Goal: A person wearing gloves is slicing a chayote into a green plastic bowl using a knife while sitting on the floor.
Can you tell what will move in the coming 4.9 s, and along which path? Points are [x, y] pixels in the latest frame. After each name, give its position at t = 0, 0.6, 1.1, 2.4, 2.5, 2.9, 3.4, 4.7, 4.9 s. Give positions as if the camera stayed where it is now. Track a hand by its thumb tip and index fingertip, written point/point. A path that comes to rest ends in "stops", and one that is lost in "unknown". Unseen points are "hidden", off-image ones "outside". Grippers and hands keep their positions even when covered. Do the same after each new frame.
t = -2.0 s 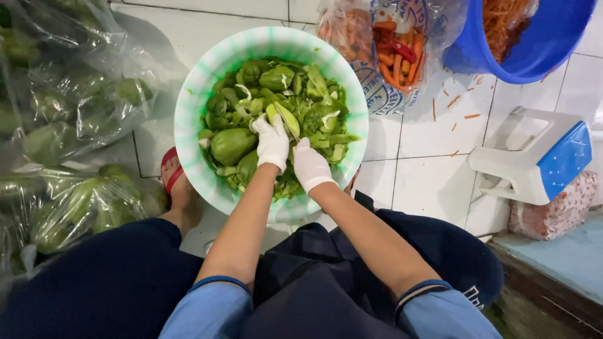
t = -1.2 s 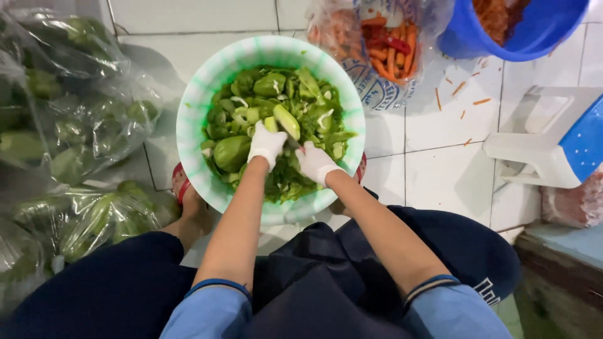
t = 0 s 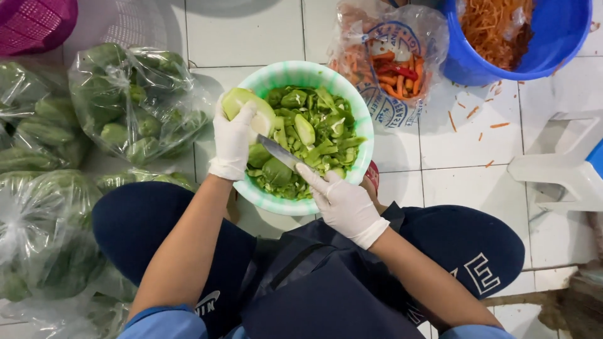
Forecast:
knife with pink handle: [287, 158] [289, 156] [280, 155] [279, 149] [280, 148] [300, 137] [323, 142] [328, 130] [324, 132]
peeled chayote half: [250, 113] [252, 111] [253, 115] [254, 115] [256, 115] [285, 106] [306, 124] [310, 141] [309, 146]
left hand: [257, 101]/[233, 89] [259, 95]/[233, 88] [262, 98]/[237, 96] [260, 105]/[239, 100] [264, 105]/[246, 99] [248, 107]/[242, 114] [285, 119]/[265, 116] [306, 144]/[291, 129] [299, 142]/[292, 145]
right hand: [316, 193]/[299, 165] [302, 184]/[291, 166] [290, 182]/[280, 154] [289, 182]/[286, 151] [289, 183]/[286, 149] [305, 168]/[304, 139] [323, 161]/[329, 143] [311, 145]/[318, 129] [303, 151]/[312, 131]

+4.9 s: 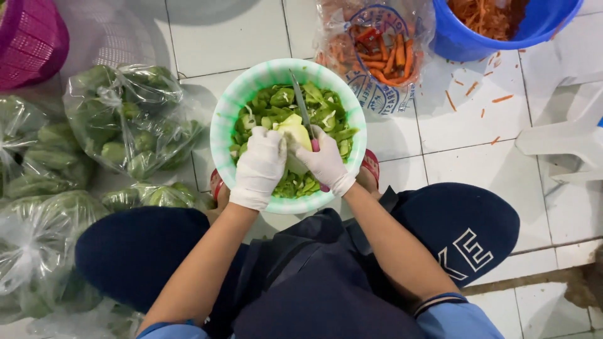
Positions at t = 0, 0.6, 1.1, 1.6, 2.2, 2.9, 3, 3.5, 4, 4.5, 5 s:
knife with pink handle: [308, 127] [322, 128] [303, 141] [282, 155] [288, 148] [283, 151] [283, 150] [294, 123] [318, 148] [318, 146] [325, 137]
peeled chayote half: [294, 143] [300, 143] [280, 139] [286, 153] [289, 162] [284, 163] [283, 163] [288, 160] [267, 162] [24, 60] hidden
left hand: [283, 140]/[276, 144] [275, 131]/[265, 127] [283, 147]/[275, 133] [288, 168]/[286, 141] [301, 159]/[295, 149] [289, 159]/[276, 142] [293, 162]/[277, 142] [303, 169]/[293, 144] [256, 153]/[248, 152] outside [243, 95]/[242, 88]
right hand: [289, 149]/[297, 128] [306, 140]/[315, 128] [301, 145]/[325, 121] [296, 167]/[301, 126] [309, 164]/[301, 144] [296, 164]/[309, 127] [294, 167]/[303, 131] [299, 146]/[304, 135] [318, 136]/[315, 140] [317, 140]/[318, 128] [324, 137]/[325, 122]

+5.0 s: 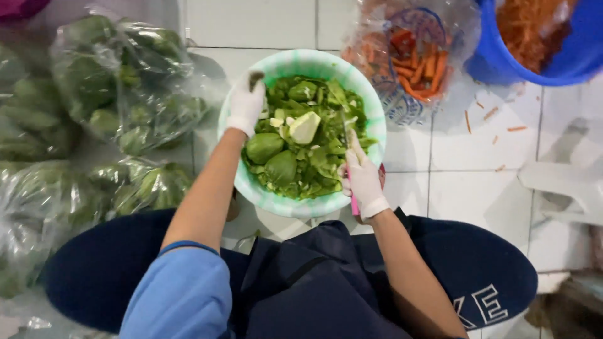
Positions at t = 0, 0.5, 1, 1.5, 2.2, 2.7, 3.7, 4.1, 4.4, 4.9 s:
knife with pink handle: [349, 151] [350, 149] [346, 160] [350, 172] [344, 162] [300, 170] [304, 166] [300, 164] [294, 156] [293, 159]
peeled chayote half: [304, 127] [308, 120] [303, 140] [329, 166] [301, 164] [268, 134] [279, 138] [276, 135] [277, 142] [277, 144]
left hand: [262, 82]/[262, 74] [312, 138]/[301, 120] [303, 129]/[300, 128] [290, 136]/[322, 139] [314, 176]/[307, 141] [271, 108]/[259, 96] [287, 114]/[282, 98] [282, 111]/[278, 98] [278, 112]/[276, 102] [269, 112]/[278, 108]
right hand: [349, 151]/[351, 134] [349, 149]/[342, 163] [328, 155]/[341, 155] [314, 179]/[334, 152] [336, 185]/[364, 143] [315, 202]/[304, 173] [310, 197]/[299, 175] [310, 190]/[297, 169] [303, 187]/[296, 157] [304, 189]/[298, 160]

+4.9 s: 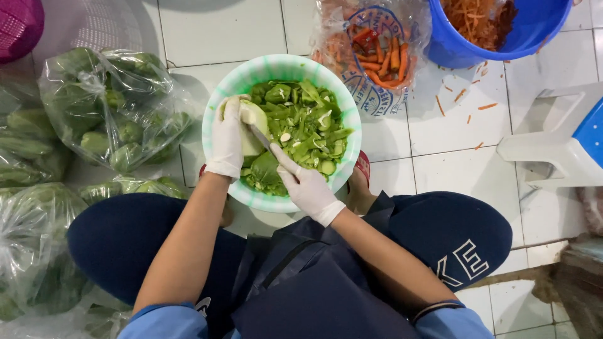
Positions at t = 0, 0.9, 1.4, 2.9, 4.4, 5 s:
knife with pink handle: [268, 145] [268, 152] [274, 158] [275, 140] [320, 144] [335, 130]
peeled chayote half: [247, 126] [251, 128] [258, 132] [272, 145] [265, 158] [35, 66]
left hand: [240, 104]/[248, 101] [239, 108]/[243, 106] [244, 112]/[249, 110] [282, 153]/[272, 127] [256, 146]/[286, 120] outside
right hand: [281, 172]/[273, 146] [283, 182]/[274, 155] [282, 169]/[275, 150] [282, 159]/[290, 133] [300, 154]/[334, 109] [322, 139]/[351, 112]

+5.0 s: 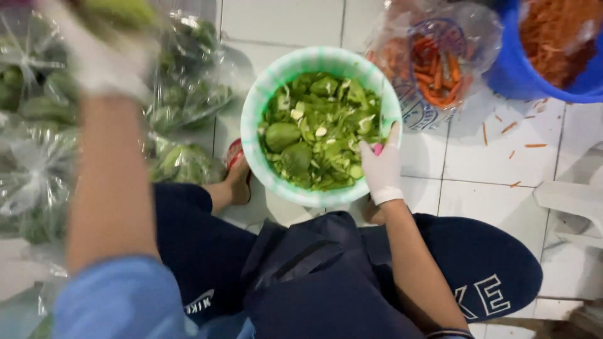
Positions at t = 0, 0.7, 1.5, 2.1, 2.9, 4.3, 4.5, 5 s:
knife with pink handle: [380, 137] [365, 136] [361, 136] [371, 145] [329, 153] [334, 150] [331, 151] [350, 146]
whole green chayote: [296, 158] [296, 158] [296, 158] [309, 158] [317, 141] [318, 139] [317, 138] [321, 149]
left hand: outside/[80, 10] [241, 112]/[218, 105] [288, 164]/[271, 149] [323, 164]/[302, 143] [324, 156]/[307, 139] [323, 153]/[308, 133] [322, 153]/[309, 130] [323, 165]/[308, 140]
right hand: [364, 143]/[400, 122] [356, 159]/[374, 139] [352, 157]/[367, 140] [362, 170]/[370, 163] [331, 174]/[341, 164] [334, 157]/[340, 158] [331, 156]/[338, 154] [348, 156]/[354, 166]

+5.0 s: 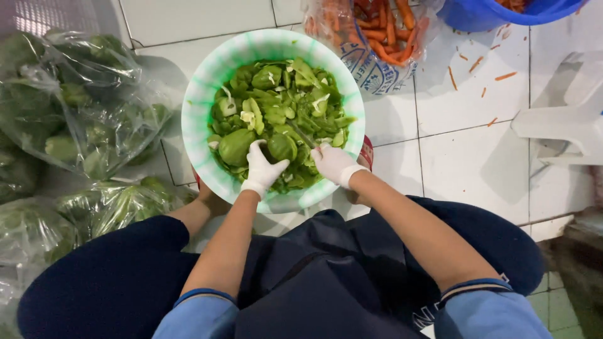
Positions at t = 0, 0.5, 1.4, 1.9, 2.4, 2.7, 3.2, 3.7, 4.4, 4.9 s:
knife with pink handle: [308, 141] [294, 152] [282, 147] [291, 147] [313, 142] [318, 134] [310, 198] [269, 182] [266, 173] [272, 164]
whole green chayote: [281, 147] [271, 144] [271, 145] [271, 147] [281, 181] [269, 191] [248, 168] [259, 163] stops
left hand: [288, 164]/[264, 142] [283, 160]/[257, 136] [281, 159]/[259, 142] [281, 160]/[261, 141] [282, 207]/[273, 159] [282, 213]/[255, 165] [226, 147]/[239, 140] [244, 139]/[259, 143] [252, 145]/[260, 138] [248, 148]/[255, 145]
right hand: [308, 154]/[319, 161] [301, 168]/[310, 172] [292, 160]/[298, 162] [295, 161]/[306, 163] [292, 177]/[307, 155] [296, 159]/[300, 155] [302, 208]/[288, 158] [296, 196]/[290, 158] [294, 194]/[286, 155] [300, 186]/[289, 149]

